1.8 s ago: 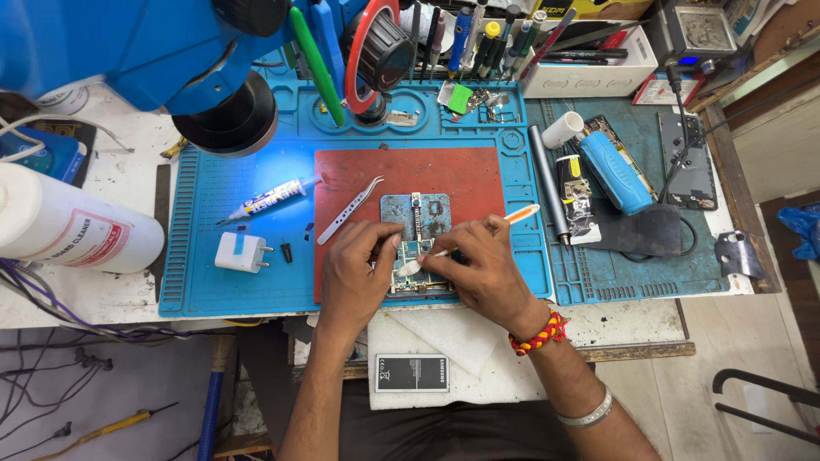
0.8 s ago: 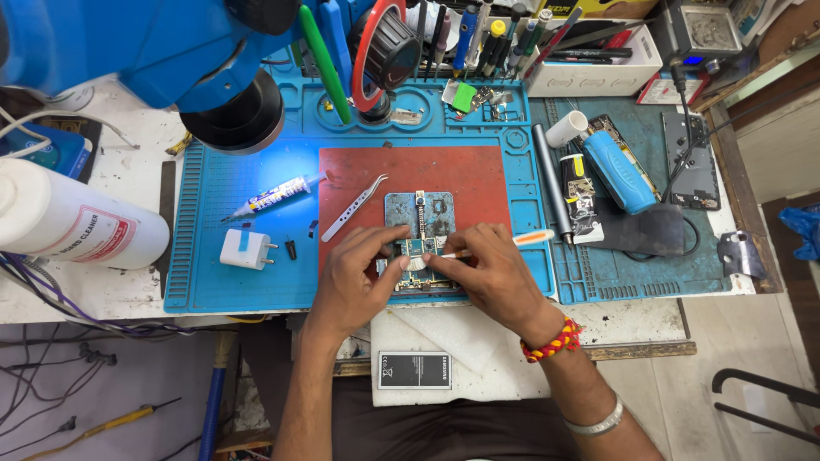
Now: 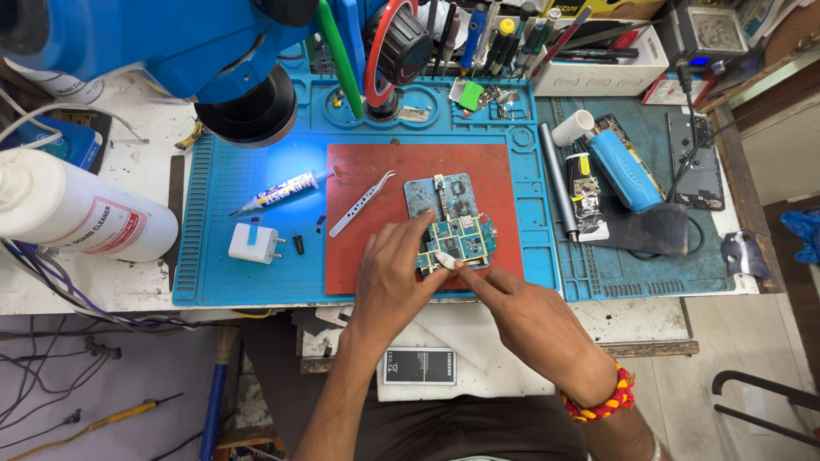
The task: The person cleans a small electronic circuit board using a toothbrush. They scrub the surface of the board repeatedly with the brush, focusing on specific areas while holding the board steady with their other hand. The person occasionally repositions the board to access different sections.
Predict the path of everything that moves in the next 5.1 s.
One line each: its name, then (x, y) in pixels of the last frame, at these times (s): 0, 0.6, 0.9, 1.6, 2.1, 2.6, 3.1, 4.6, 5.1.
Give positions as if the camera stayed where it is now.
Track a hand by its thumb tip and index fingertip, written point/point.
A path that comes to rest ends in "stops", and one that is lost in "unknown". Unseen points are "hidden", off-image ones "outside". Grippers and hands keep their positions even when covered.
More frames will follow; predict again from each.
orange and white toothbrush: (492, 295) (487, 307) (483, 307) (487, 256) (490, 239) (491, 235) (513, 244) (486, 212) (495, 261)
left hand: (451, 271)/(430, 209) (444, 282)/(438, 214) (445, 279)/(436, 216) (441, 280)/(435, 220) (440, 281)/(436, 222) (440, 280)/(435, 223) (440, 280)/(435, 224) (443, 281)/(433, 221) (451, 288)/(435, 223)
right hand: (508, 309)/(457, 259) (486, 316)/(470, 274) (482, 325)/(466, 274) (466, 265)/(481, 216) (467, 250)/(496, 213) (462, 240)/(490, 203) (488, 249)/(494, 218) (462, 215)/(484, 190) (490, 270)/(482, 226)

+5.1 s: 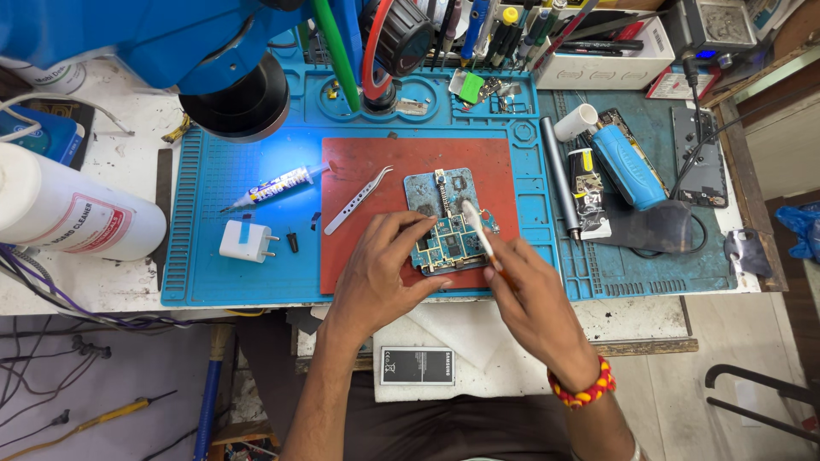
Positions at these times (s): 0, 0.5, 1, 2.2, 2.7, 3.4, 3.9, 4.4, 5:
orange and white toothbrush: (495, 260) (471, 298) (480, 299) (479, 287) stops
right hand: (489, 269)/(481, 224) (470, 315)/(455, 261) (492, 323)/(461, 266) (477, 310)/(459, 253) (486, 315)/(461, 258) stops

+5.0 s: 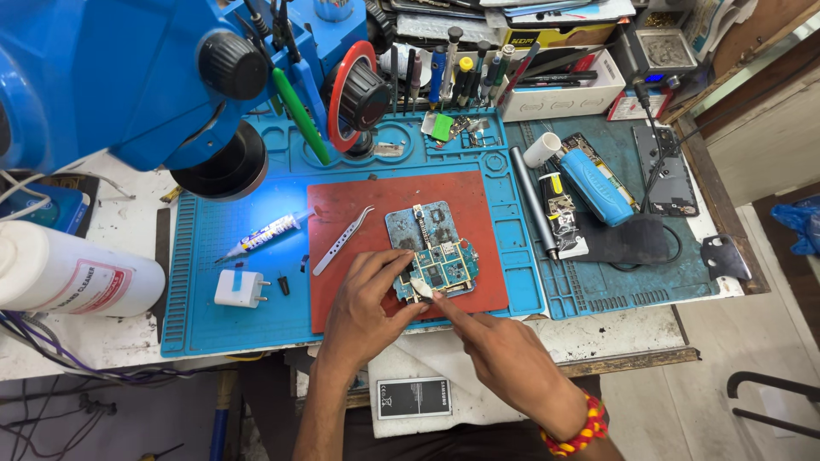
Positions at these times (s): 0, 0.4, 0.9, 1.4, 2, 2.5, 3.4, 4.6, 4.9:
orange and white toothbrush: (464, 318) (461, 317) (477, 317) (489, 289) (479, 271) (486, 259) (487, 254) stops
right hand: (471, 343)/(442, 289) (469, 338)/(437, 287) (478, 336)/(442, 287) (482, 306)/(444, 282) (466, 288)/(438, 280) (471, 275)/(447, 270) (470, 272)/(444, 268) (464, 274)/(436, 269) (464, 275)/(436, 268)

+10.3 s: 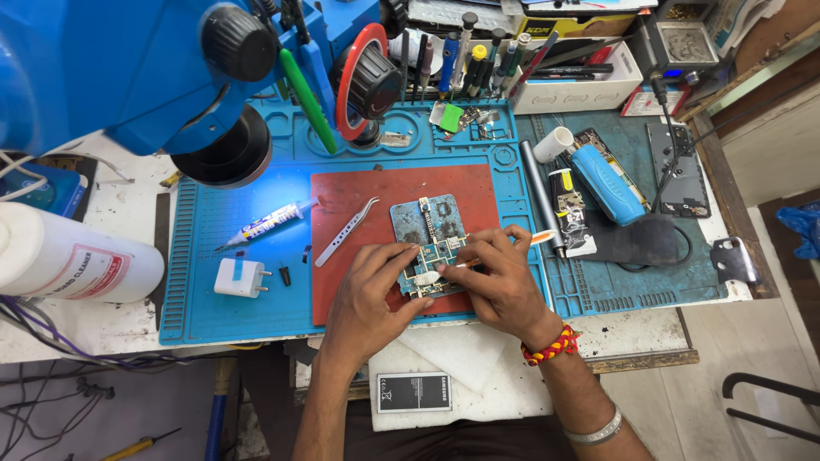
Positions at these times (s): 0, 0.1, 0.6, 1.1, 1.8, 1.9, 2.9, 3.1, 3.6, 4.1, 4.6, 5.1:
left hand: (430, 307)/(415, 250) (429, 305)/(415, 248) (432, 307)/(417, 250) (430, 297)/(395, 238) outside outside outside outside (431, 308)/(409, 248) stops

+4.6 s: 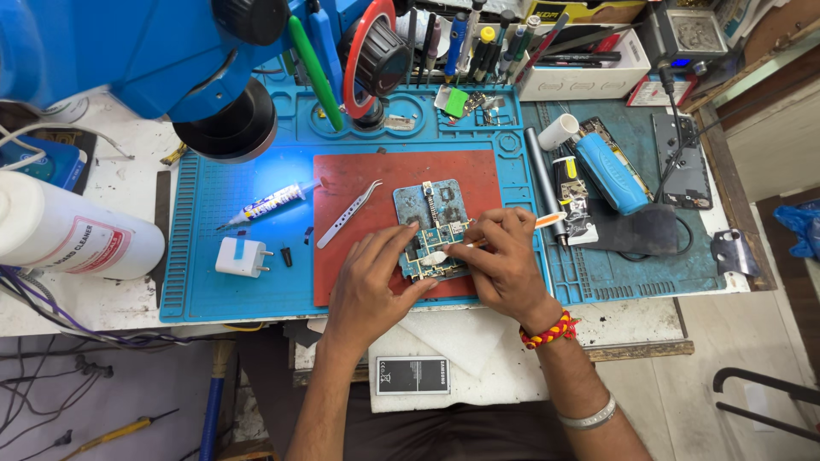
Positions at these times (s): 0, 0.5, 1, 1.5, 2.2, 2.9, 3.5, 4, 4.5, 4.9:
left hand: (435, 287)/(414, 224) (435, 287)/(417, 224) (435, 287)/(417, 224) (437, 287)/(418, 225) (437, 287)/(419, 227) (437, 287)/(419, 227) (436, 287)/(417, 224) (437, 288)/(409, 213) (400, 248)/(401, 215) (411, 256)/(406, 220)

